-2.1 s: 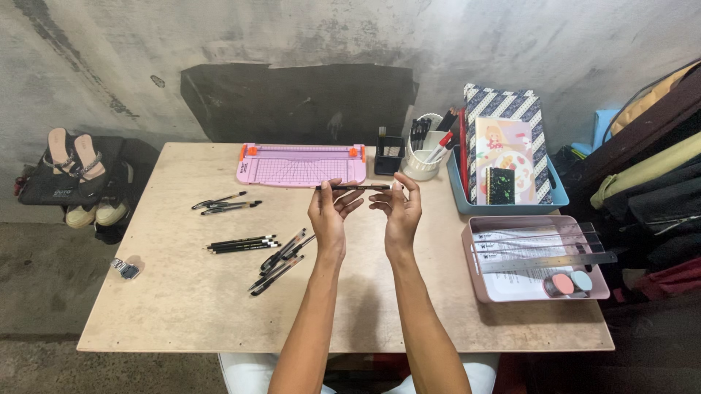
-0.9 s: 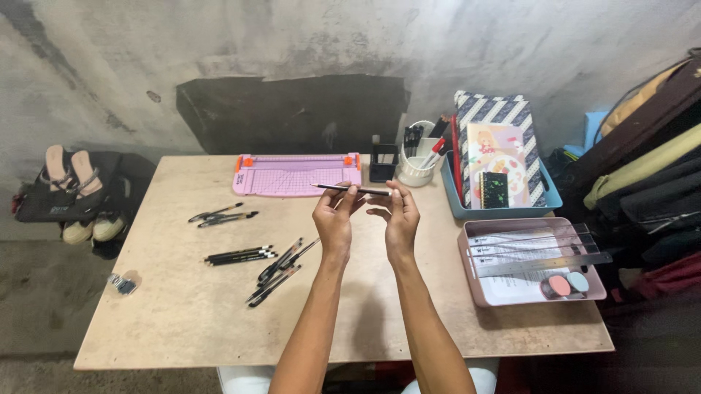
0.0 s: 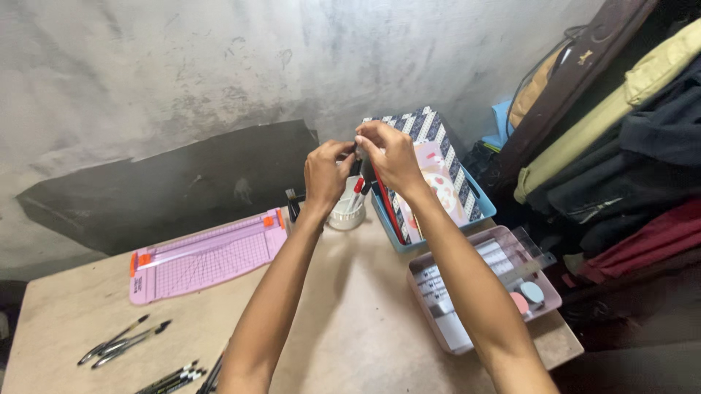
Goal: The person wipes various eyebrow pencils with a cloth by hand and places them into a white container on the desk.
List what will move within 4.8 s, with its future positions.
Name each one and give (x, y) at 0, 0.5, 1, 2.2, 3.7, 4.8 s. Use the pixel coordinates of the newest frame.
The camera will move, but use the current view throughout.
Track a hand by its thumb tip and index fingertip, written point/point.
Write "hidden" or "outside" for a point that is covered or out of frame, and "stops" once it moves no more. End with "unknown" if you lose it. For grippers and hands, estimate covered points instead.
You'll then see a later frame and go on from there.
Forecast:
black eyebrow pencil with white end: outside outside outside outside (139, 385) (250, 316)
left hand: (352, 153)/(353, 144) (351, 165)/(347, 155) (352, 170)/(346, 163) (265, 227)/(263, 225) outside (216, 318)/(226, 308)
right hand: (359, 138)/(360, 131) (353, 157)/(352, 151) (353, 165)/(355, 138) (303, 218)/(299, 207) (175, 364)/(175, 363) (278, 300)/(298, 280)

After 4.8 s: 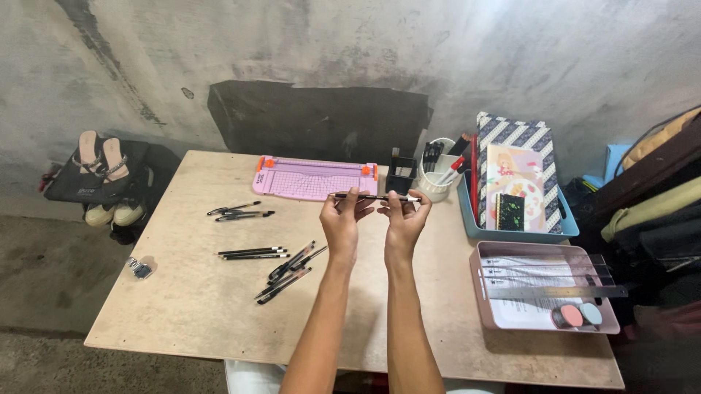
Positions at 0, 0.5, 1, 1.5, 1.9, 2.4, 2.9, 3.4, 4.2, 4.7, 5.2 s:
black eyebrow pencil with white end: (373, 197) (377, 203) (370, 205) (369, 204) (370, 208) (360, 206) stops
left hand: (352, 188)/(356, 187) (353, 196)/(358, 194) (340, 197)/(353, 198) (337, 202)/(353, 195) (374, 206)/(363, 199) (329, 200)/(348, 198) (358, 205)/(352, 201) (333, 204)/(352, 204) (360, 206)/(353, 203) (333, 202)/(350, 201) (346, 204)/(349, 199)
right hand: (393, 196)/(408, 190) (407, 204)/(408, 198) (406, 205)/(404, 200) (403, 208)/(408, 196) (389, 210)/(407, 204) (403, 206)/(400, 199) (405, 212)/(401, 201) (409, 209)/(399, 200) (399, 209)/(400, 201) (403, 207)/(396, 198) (398, 210)/(399, 201)

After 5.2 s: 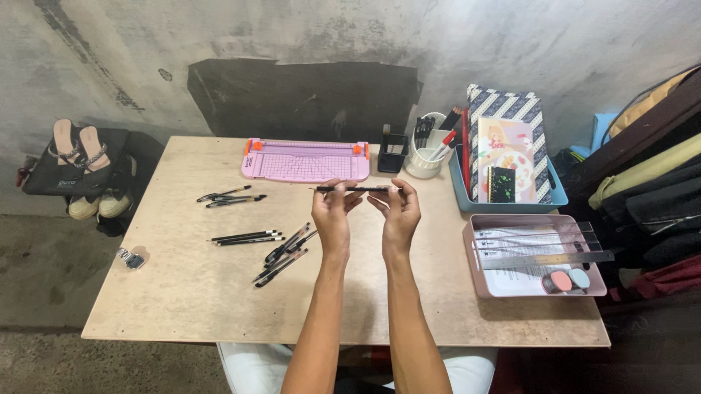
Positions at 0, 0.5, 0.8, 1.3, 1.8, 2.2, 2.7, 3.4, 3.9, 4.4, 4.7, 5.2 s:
black eyebrow pencil with white end: (354, 189) (355, 190) (360, 189) (421, 163) (471, 92) (450, 109) (449, 111) hidden hidden hidden hidden hidden
black eyebrow pencil with white end: (244, 235) (244, 235) (244, 235) (244, 235) (244, 235) (244, 235) (244, 235) (244, 235) (244, 235) (244, 235) (235, 234) (232, 224)
left hand: (339, 185)/(342, 180) (331, 186)/(344, 179) (351, 184)/(352, 182) (424, 161)/(415, 159) (468, 87)/(470, 79) (445, 109)/(445, 102) (446, 115)/(445, 103) (420, 110)/(415, 101) (286, 157)/(281, 152) (221, 235)/(219, 225) (220, 239)/(219, 234) (212, 231)/(213, 228)
right hand: (392, 188)/(392, 180) (398, 188)/(392, 182) (407, 190)/(398, 183) (443, 174)/(444, 167) (479, 73)/(483, 66) (458, 96)/(459, 90) (456, 103)/(455, 96) (447, 101)/(445, 92) (332, 158)/(329, 152) (250, 225)/(246, 220) (250, 234)/(249, 229) (248, 221)/(247, 217)

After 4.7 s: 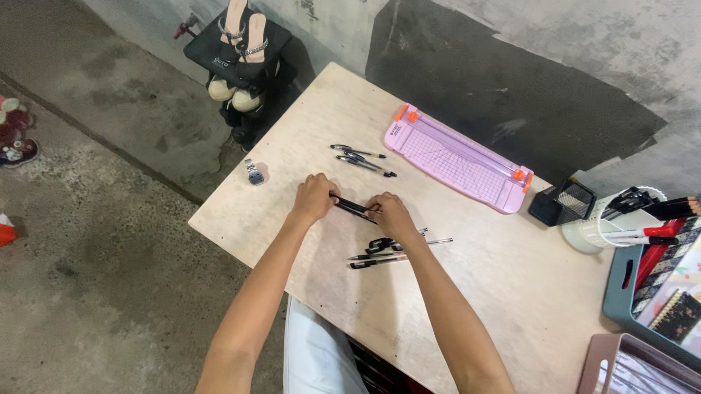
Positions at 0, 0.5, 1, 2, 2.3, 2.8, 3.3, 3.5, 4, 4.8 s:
black eyebrow pencil with white end: (352, 205) (360, 200) (488, 219) (553, 281) (541, 274) (530, 266) (535, 273) stops
left hand: (336, 202)/(338, 196) (339, 197)/(341, 194) (456, 204)/(453, 210) (573, 288)/(557, 272) (516, 253)/(537, 256) (506, 250)/(517, 250) (552, 281)/(530, 262) (522, 260)/(528, 256) (511, 253)/(534, 259) (506, 257)/(518, 250)
right hand: (367, 215)/(368, 209) (378, 207)/(379, 201) (533, 236)/(523, 231) (586, 297)/(609, 287) (615, 310)/(600, 280) (589, 298)/(597, 282) (562, 286)/(583, 288) (584, 295)/(580, 284) (603, 305)/(594, 288) (593, 306)/(592, 286)

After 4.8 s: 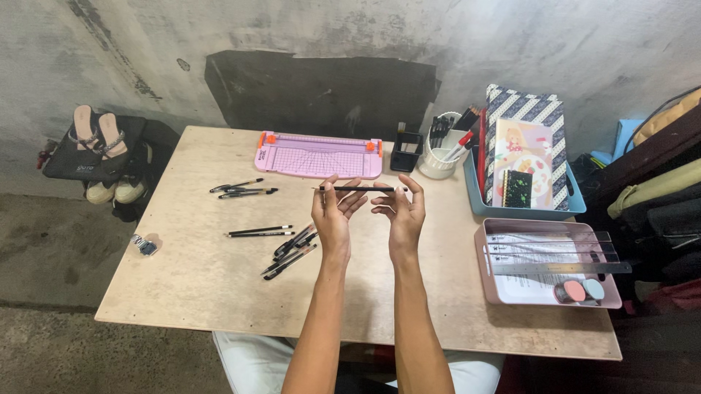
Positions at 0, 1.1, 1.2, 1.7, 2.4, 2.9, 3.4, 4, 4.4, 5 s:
black eyebrow pencil with white end: (359, 189) (360, 190) (360, 190) (359, 191) (362, 193) (358, 191) (402, 159) (490, 91) (462, 105) (463, 111)
left hand: (325, 186)/(339, 179) (326, 186)/(344, 181) (336, 184)/(343, 182) (326, 188)/(344, 183) (367, 193)/(345, 186) (319, 187)/(341, 186) (392, 146)/(393, 147) (491, 82)/(492, 77) (464, 99)/(463, 90) (457, 113)/(460, 101)
right hand: (401, 189)/(399, 178) (406, 188)/(396, 181) (405, 189)/(397, 181) (403, 188)/(394, 179) (381, 191)/(394, 186) (411, 188)/(394, 181) (458, 182)/(441, 172) (498, 75)/(500, 66) (469, 97)/(471, 88) (467, 114)/(473, 99)

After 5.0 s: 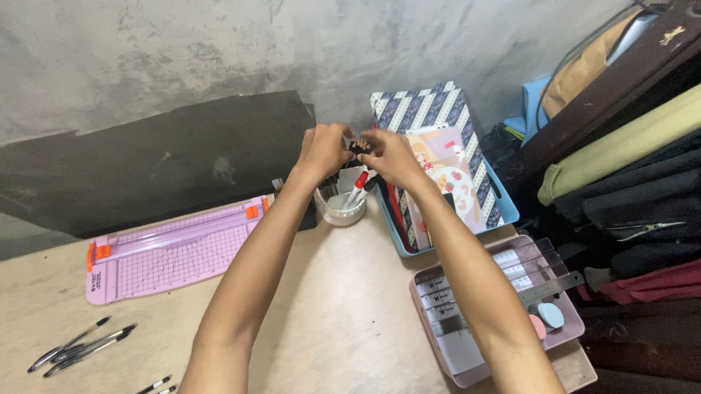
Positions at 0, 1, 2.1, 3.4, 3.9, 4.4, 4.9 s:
black eyebrow pencil with white end: outside outside outside outside (169, 383) (264, 352) (255, 360)
left hand: (351, 156)/(350, 138) (355, 161)/(350, 142) (100, 387)/(92, 377) outside outside (255, 384)/(243, 369) outside/(231, 377)
right hand: (361, 157)/(364, 134) (368, 158)/(370, 143) (162, 361)/(156, 349) (109, 388)/(110, 389) (220, 377)/(219, 357) (285, 368)/(312, 339) (323, 362)/(308, 345)

